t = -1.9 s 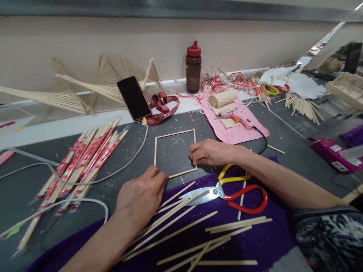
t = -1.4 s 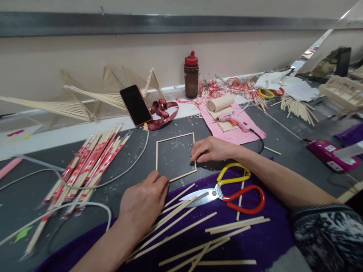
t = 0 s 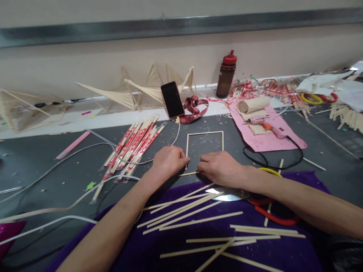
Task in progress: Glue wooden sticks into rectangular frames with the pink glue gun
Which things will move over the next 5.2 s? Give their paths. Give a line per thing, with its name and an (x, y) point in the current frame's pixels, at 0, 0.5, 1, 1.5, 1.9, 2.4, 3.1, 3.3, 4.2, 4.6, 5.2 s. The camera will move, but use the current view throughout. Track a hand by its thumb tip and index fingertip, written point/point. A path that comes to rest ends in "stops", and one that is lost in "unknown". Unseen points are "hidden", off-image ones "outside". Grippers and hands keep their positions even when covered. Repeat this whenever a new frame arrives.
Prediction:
wooden stick: (200, 172) (203, 168) (204, 168) (203, 168) (203, 168) (203, 168) (204, 168) stops
left hand: (188, 158)/(182, 164) (187, 159)/(181, 164) (187, 159)/(181, 164) (183, 173)/(190, 166) (185, 170)/(187, 170) (182, 162)/(188, 162) (184, 163)/(187, 165) (184, 162)/(187, 162) (204, 167)/(202, 168) stops
right hand: (202, 171)/(203, 172) (205, 167)/(206, 168) (207, 167)/(207, 168) (207, 166)/(208, 168) (207, 166)/(208, 168) (207, 166)/(208, 167) (209, 162)/(209, 165) (224, 146)/(220, 148) (226, 154)/(222, 158) (227, 155)/(223, 158) (226, 163)/(223, 158)

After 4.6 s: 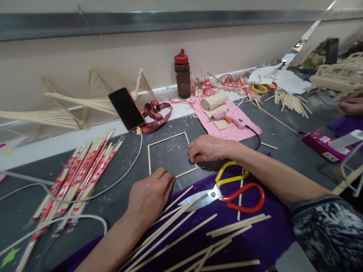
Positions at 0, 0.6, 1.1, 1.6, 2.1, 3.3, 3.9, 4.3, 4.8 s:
left hand: (175, 180)/(172, 182) (174, 179)/(172, 182) (174, 180)/(172, 183) (160, 177)/(165, 173) (144, 174)/(140, 182) (147, 179)/(152, 179) (148, 180)/(153, 180) stops
right hand: (196, 160)/(193, 164) (196, 169)/(193, 165) (186, 135)/(178, 133) (186, 148)/(181, 145) (195, 153)/(192, 153) (180, 164)/(178, 167) (177, 178)/(177, 178) stops

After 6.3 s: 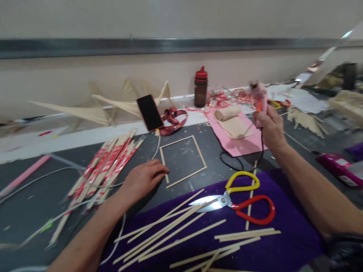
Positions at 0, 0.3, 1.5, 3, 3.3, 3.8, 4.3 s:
pink glue gun: (259, 97) (225, 120) (187, 164) (190, 177) (188, 183) (190, 188) (190, 188)
right hand: (255, 115)/(250, 115) (225, 135)/(226, 128) (193, 174)/(191, 168) (198, 181)/(192, 176) (198, 183)/(189, 176) (197, 186)/(188, 180) (198, 187)/(188, 181)

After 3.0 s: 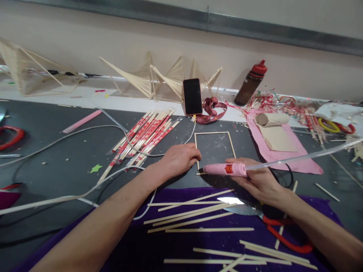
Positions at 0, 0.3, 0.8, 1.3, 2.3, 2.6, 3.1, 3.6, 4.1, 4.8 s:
pink glue gun: (226, 169) (225, 175) (225, 181) (225, 181) (239, 153) (243, 140) (260, 133) (271, 123) (278, 117) (294, 116)
right hand: (235, 176)/(228, 170) (236, 179)/(227, 168) (234, 182)/(226, 172) (233, 183)/(225, 173) (243, 166)/(244, 162) (252, 155)/(258, 152) (258, 148)/(267, 136) (278, 138)/(277, 135) (285, 145)/(279, 130) (292, 142)/(295, 122)

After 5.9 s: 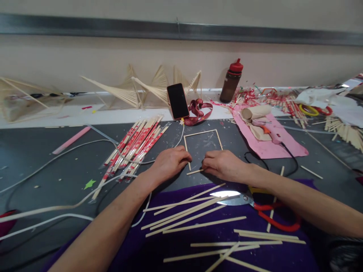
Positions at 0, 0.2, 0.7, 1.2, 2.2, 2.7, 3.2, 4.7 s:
wooden stick: (205, 169) (205, 169) (208, 167) (208, 167) (210, 164) (208, 165) stops
left hand: (188, 161)/(191, 162) (188, 161)/(191, 163) (188, 161)/(191, 164) (188, 161)/(191, 164) (188, 171)/(189, 166) (189, 173)/(189, 169) (189, 169)/(188, 171) (188, 168)/(188, 170)
right hand: (206, 170)/(205, 170) (206, 169)/(206, 169) (207, 166)/(209, 167) (207, 166)/(209, 167) (230, 149)/(227, 151) (226, 153)/(225, 153) (227, 151)/(225, 153) (226, 158)/(226, 162)

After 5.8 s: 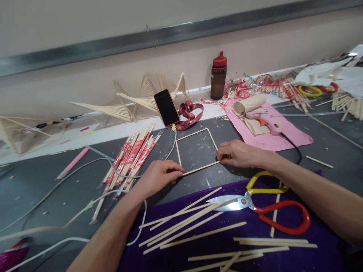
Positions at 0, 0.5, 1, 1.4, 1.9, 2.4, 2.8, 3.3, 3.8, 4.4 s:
wooden stick: (201, 168) (201, 168) (201, 169) (202, 169) (202, 169) (204, 167) (201, 170) (202, 170) (201, 171) (204, 180)
left hand: (182, 173)/(184, 175) (181, 170)/(179, 171) (179, 165)/(178, 167) (177, 160)/(181, 156) (182, 164)/(184, 163) (193, 172)/(194, 169) (184, 166)/(187, 165) (180, 167)/(182, 167) (182, 177)/(185, 174) (181, 168)/(183, 169)
right hand: (223, 160)/(222, 164) (224, 161)/(222, 164) (222, 160)/(222, 163) (222, 150)/(215, 150) (222, 153)/(218, 156) (225, 155)/(221, 158) (218, 164)/(218, 165) (221, 163)/(221, 166) (220, 165)/(220, 167) (217, 164)/(218, 167)

